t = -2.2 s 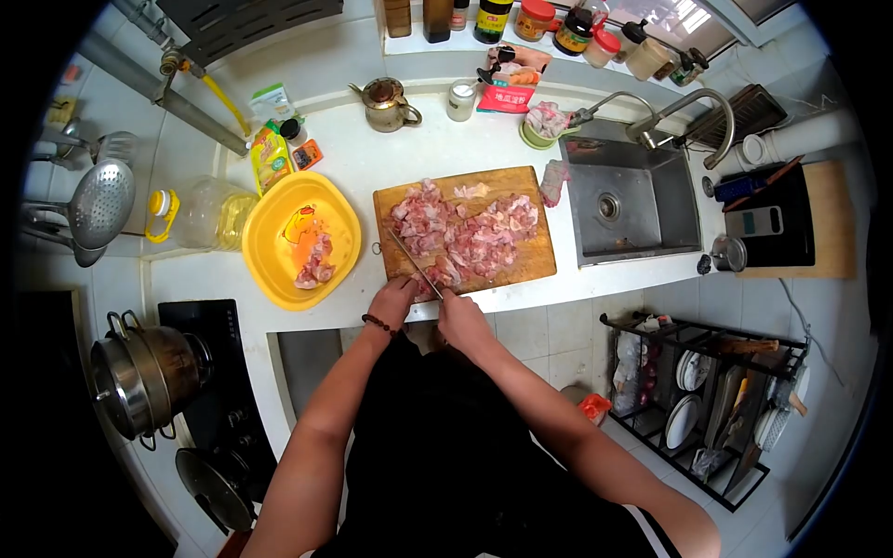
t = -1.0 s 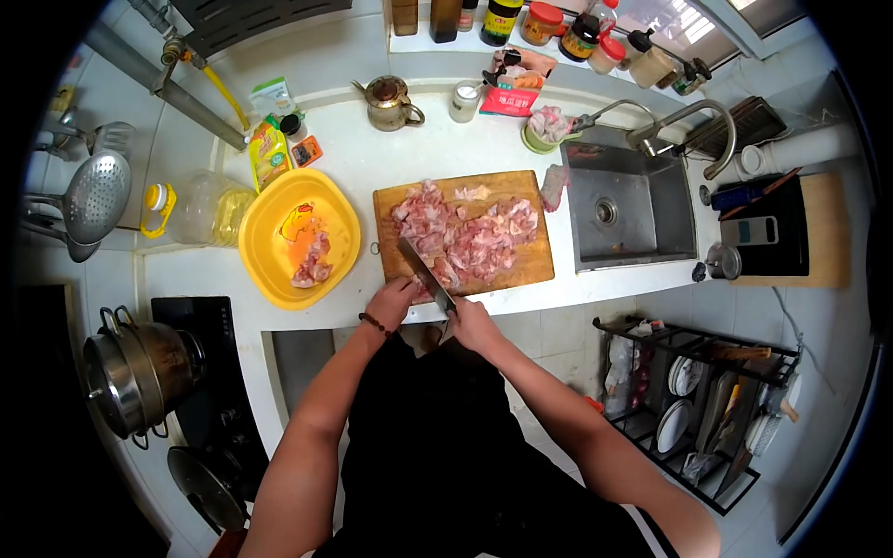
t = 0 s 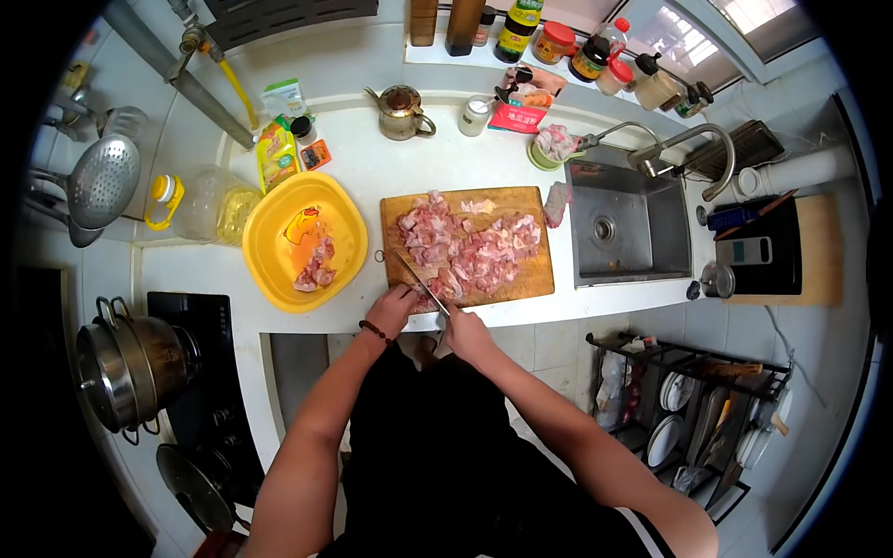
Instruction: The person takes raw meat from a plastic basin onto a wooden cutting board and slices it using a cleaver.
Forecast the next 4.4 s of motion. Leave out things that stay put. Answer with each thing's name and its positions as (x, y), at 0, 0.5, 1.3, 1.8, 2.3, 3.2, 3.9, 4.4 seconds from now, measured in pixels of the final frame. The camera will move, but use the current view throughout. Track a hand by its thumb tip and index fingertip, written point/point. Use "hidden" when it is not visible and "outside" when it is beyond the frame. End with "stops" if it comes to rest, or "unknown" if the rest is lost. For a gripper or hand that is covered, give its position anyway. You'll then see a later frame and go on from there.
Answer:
raw meat piece: (421, 300) (423, 301) (422, 299) (421, 300) (419, 300) (411, 289) (393, 290) (392, 284)
left hand: (412, 303)/(415, 297) (414, 303)/(418, 300) (416, 304)/(421, 297) (412, 303)/(416, 297) (408, 303)/(413, 296) (411, 294)/(406, 278) (399, 291)/(393, 290) (399, 283)/(398, 278)

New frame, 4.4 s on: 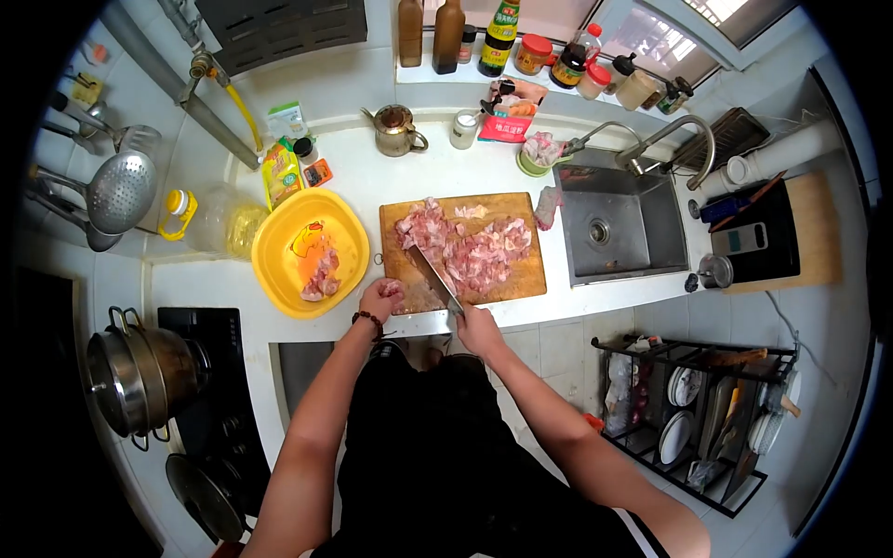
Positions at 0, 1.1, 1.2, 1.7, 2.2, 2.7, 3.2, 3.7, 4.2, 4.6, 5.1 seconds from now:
steel cleaver: (435, 279) (405, 278) stops
right hand: (460, 317)/(460, 313) (419, 319)/(422, 316) stops

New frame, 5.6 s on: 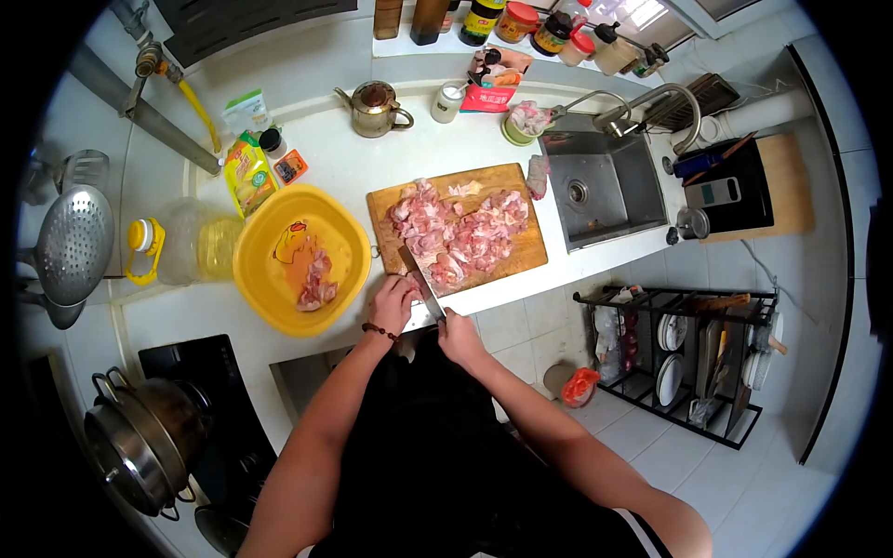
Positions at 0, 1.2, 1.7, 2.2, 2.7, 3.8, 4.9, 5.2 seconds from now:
steel cleaver: (421, 283) (411, 261) (411, 260) (405, 264) (417, 250) (485, 252) (464, 260) (457, 263)
raw meat piece: (414, 289) (413, 284) (413, 288) (410, 301) (400, 306) hidden hidden hidden
left hand: (410, 293)/(409, 287) (417, 289)/(406, 281) (417, 301)/(409, 300) (418, 299)/(414, 310) (410, 302)/(404, 315) (419, 269)/(422, 254) (408, 278)/(408, 279) (410, 288)/(409, 288)
right hand: (444, 323)/(443, 312) (433, 302)/(437, 293) (434, 300)/(440, 296) (432, 297)/(435, 294) (441, 286)/(445, 282) (496, 295)/(496, 294) (485, 301)/(486, 301) (482, 302)/(483, 302)

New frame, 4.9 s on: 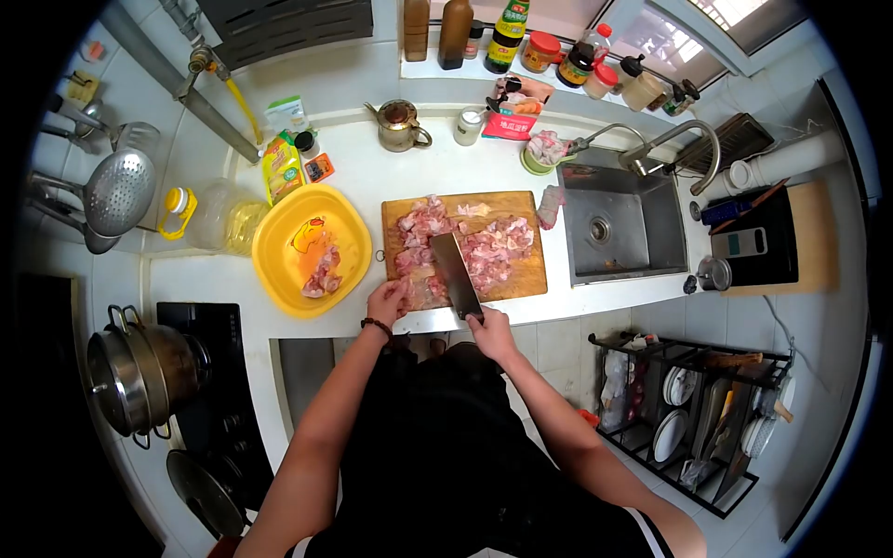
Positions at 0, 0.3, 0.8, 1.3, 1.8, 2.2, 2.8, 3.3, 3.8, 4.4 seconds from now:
steel cleaver: (455, 275) (449, 277) (401, 284) (398, 277) (393, 270) (405, 281) (399, 276) (402, 280) (407, 289) (402, 274)
left hand: (404, 284)/(405, 285) (407, 294)/(407, 295) (398, 301)/(393, 301) stops
right hand: (468, 317)/(471, 317) (465, 317)/(467, 317) (426, 318)/(428, 317) (423, 313)/(424, 309) (413, 304)/(418, 302) (431, 317)/(433, 310) (422, 313)/(422, 307) (427, 319)/(428, 312) (432, 323)/(429, 313) (427, 312)/(428, 306)

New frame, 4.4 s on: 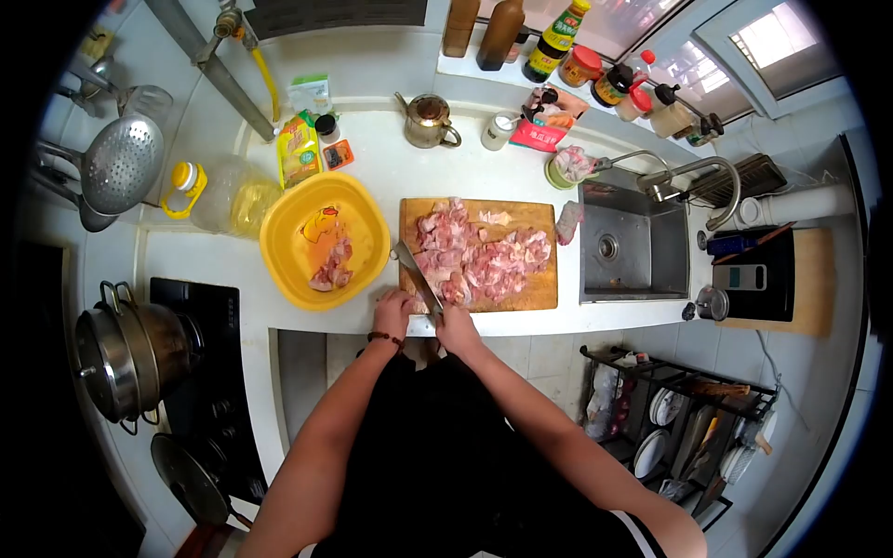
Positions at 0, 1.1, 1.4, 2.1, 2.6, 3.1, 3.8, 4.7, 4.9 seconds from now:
steel cleaver: (417, 276) (505, 284) (527, 278) (523, 267) (528, 271) (512, 280) (421, 284) stops
raw meat piece: (414, 303) (445, 280) hidden hidden hidden hidden hidden hidden hidden
raw meat piece: hidden hidden hidden hidden (454, 266) (449, 272) (418, 296) (426, 302) (424, 301)
left hand: (406, 303)/(408, 298) (447, 287)/(445, 280) (476, 274)/(476, 267) (492, 261)/(493, 257) (457, 265)/(460, 261) (456, 279)/(451, 273) (417, 297)/(413, 290) (418, 300)/(422, 294) (416, 299)/(420, 293)
right hand: (440, 318)/(441, 312) (502, 327)/(503, 324) (518, 319)/(518, 318) (516, 308)/(516, 313) (519, 313)/(519, 314) (507, 323)/(506, 322) (449, 325)/(451, 323) (447, 316)/(445, 306) (453, 321)/(451, 311)

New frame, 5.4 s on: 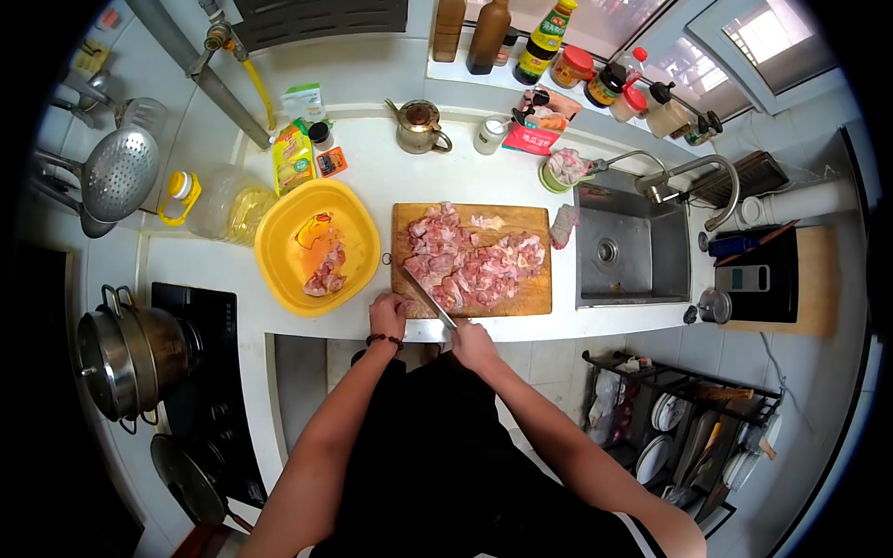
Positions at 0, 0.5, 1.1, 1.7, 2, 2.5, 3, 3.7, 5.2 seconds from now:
steel cleaver: (426, 296) (482, 287) (476, 301) (446, 292) (420, 287) (417, 296) (422, 305) (422, 295) (436, 284)
raw meat piece: (407, 304) (437, 289) hidden hidden hidden hidden hidden hidden hidden
raw meat piece: hidden hidden (405, 277) (405, 287) (406, 300) (404, 301) (408, 303) (408, 303) (412, 295)
left hand: (405, 303)/(404, 300) (444, 291)/(441, 284) (413, 281)/(402, 279) (403, 288)/(400, 278) (412, 306)/(406, 296) (409, 303)/(406, 298) (409, 306)/(408, 302) (411, 304)/(407, 300) (409, 294)/(408, 283)
right hand: (456, 334)/(455, 328) (490, 332)/(490, 330) (487, 343)/(489, 342) (455, 338)/(459, 338) (430, 332)/(432, 331) (429, 343)/(431, 340) (430, 349)/(433, 347) (428, 335)/(431, 331) (440, 327)/(444, 327)

